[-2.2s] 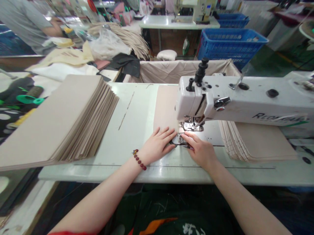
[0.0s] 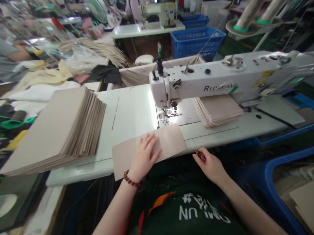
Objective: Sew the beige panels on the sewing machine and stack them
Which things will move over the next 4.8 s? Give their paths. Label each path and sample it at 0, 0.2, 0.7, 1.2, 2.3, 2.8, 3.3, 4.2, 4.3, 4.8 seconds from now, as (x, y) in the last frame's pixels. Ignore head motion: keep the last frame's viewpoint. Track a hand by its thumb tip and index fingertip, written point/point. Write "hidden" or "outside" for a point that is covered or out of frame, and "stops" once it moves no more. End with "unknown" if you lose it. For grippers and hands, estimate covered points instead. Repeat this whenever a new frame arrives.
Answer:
beige fabric panel: (149, 150) (149, 149) (145, 149) (160, 185) (167, 204) (167, 206) (169, 205) (170, 204) (170, 204) (169, 201)
purple thread snips: (200, 155) (197, 152) (193, 136) (195, 146) (201, 151) (200, 159) (191, 161) (193, 161) (193, 161) (203, 158)
left hand: (160, 151)/(160, 138) (173, 156)/(176, 146) (159, 148)/(154, 147) (173, 149)/(174, 150) (178, 164)/(178, 167) (178, 165)/(179, 169) (178, 164)/(179, 167) (182, 166)/(183, 170) (182, 166)/(184, 169) (182, 164)/(182, 167)
right hand: (195, 155)/(197, 156) (193, 153)/(191, 146) (184, 140)/(186, 143) (183, 150)/(179, 143) (186, 158)/(186, 157) (191, 162)/(192, 161) (192, 166)/(194, 167) (192, 167)/(194, 167) (191, 167)/(193, 167) (192, 158)/(196, 164)

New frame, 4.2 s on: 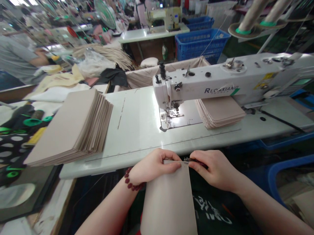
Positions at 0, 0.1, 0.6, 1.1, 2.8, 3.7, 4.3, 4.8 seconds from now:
beige fabric panel: (168, 199) (168, 199) (168, 196) (182, 185) hidden (151, 148) stops
purple thread snips: (192, 161) (192, 160) (201, 158) (197, 144) (190, 134) (187, 133) (187, 131) (186, 134)
left hand: (181, 164)/(183, 168) (181, 164)/(183, 168) (181, 162)/(182, 166) (173, 162)/(168, 164) unknown
right hand: (190, 165)/(193, 167) (190, 166)/(192, 166) (191, 157)/(195, 164) (189, 148)/(192, 154) (178, 138)/(180, 123) (183, 137)/(186, 137) (185, 135)/(186, 136) (185, 136)/(182, 137)

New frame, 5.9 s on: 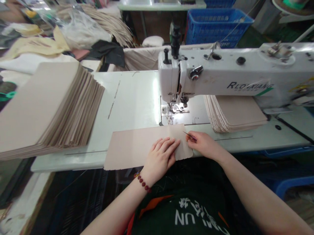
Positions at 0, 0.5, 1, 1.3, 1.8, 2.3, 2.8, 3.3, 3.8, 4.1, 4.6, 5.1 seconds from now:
beige fabric panel: (147, 147) (147, 147) (150, 148) (148, 149) (152, 149) (146, 150) (172, 178) (181, 192) (181, 198) (177, 201) (174, 206) (175, 207)
purple thread snips: (190, 137) (195, 133) (190, 137) (190, 136) (192, 133) (192, 135) (206, 148) (210, 155) (209, 158) (207, 160) (205, 163) (211, 160)
left hand: (173, 153)/(180, 142) (174, 154)/(181, 143) (122, 142)/(107, 130) (120, 142)/(108, 139) (128, 139)/(123, 132) (175, 144)/(168, 127) (178, 150)/(177, 151) (182, 164)/(183, 157) (181, 168)/(181, 161) (181, 170)/(181, 165) (180, 171)/(179, 166) (176, 169)/(177, 165)
right hand: (189, 141)/(188, 141) (190, 140)/(190, 139) (186, 142)/(188, 136) (186, 142)/(189, 139) (187, 137)/(190, 140) (188, 140)/(189, 139) (196, 152)/(191, 150) (198, 164)/(194, 162) (195, 168)/(195, 165) (195, 170)/(195, 170) (193, 174)/(195, 173) (198, 170)/(195, 177)

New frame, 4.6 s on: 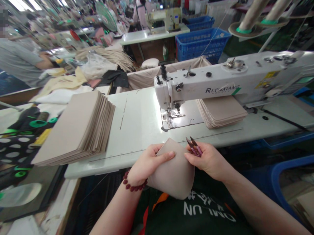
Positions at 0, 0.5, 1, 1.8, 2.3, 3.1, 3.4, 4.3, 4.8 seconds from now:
beige fabric panel: (172, 171) (173, 171) (171, 172) (177, 159) (133, 141) (74, 118) (69, 125) stops
purple thread snips: (194, 147) (197, 144) (194, 146) (228, 126) (195, 136) (230, 128) (231, 121) (244, 116) (263, 114)
left hand: (175, 153)/(176, 153) (173, 153)/(175, 154) (173, 153)/(174, 155) (136, 171)/(139, 171) unknown
right hand: (185, 155)/(189, 156) (189, 151)/(188, 157) (184, 154)/(186, 156) (214, 130)/(214, 131) (184, 139)/(182, 136) (217, 126)/(218, 116) (227, 121)/(224, 115) (232, 118)/(237, 120) (252, 111)/(248, 109)

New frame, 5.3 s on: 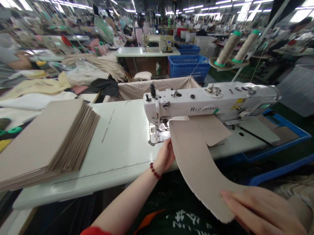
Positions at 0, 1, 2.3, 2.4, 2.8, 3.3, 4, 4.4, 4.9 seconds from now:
beige fabric panel: (196, 163) (143, 164) (148, 159) (148, 158) (147, 157) (146, 149) (145, 134) (144, 127) (142, 121)
right hand: (238, 214)/(221, 200) (164, 141)/(159, 135) stops

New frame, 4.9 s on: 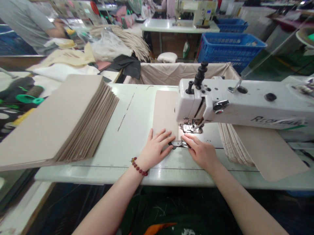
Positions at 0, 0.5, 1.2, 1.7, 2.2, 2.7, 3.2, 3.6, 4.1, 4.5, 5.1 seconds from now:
beige fabric panel: (166, 116) (167, 108) (167, 109) (161, 122) (145, 167) (149, 167) (149, 168) (150, 167) (125, 156) (54, 112) (56, 118)
purple thread snips: hidden hidden hidden hidden hidden (208, 195) (196, 190) (209, 188) (211, 190) (205, 197) (280, 186)
left hand: (173, 147)/(176, 137) (173, 145)/(174, 132) (173, 144)/(172, 129) (165, 138)/(160, 128) (140, 168)/(153, 156) (189, 189)/(190, 187) (189, 187)/(188, 188) (163, 167)/(160, 166) (104, 155)/(94, 162) (43, 91)/(26, 109) (73, 103)/(60, 103)
right hand: (191, 147)/(183, 136) (191, 146)/(183, 136) (191, 146)/(183, 137) (191, 148)/(184, 138) (209, 171)/(202, 163) (207, 201)/(206, 196) (196, 196)/(195, 196) (206, 193)/(205, 190) (205, 192)/(205, 186) (199, 199)/(200, 192) (278, 185)/(274, 165)

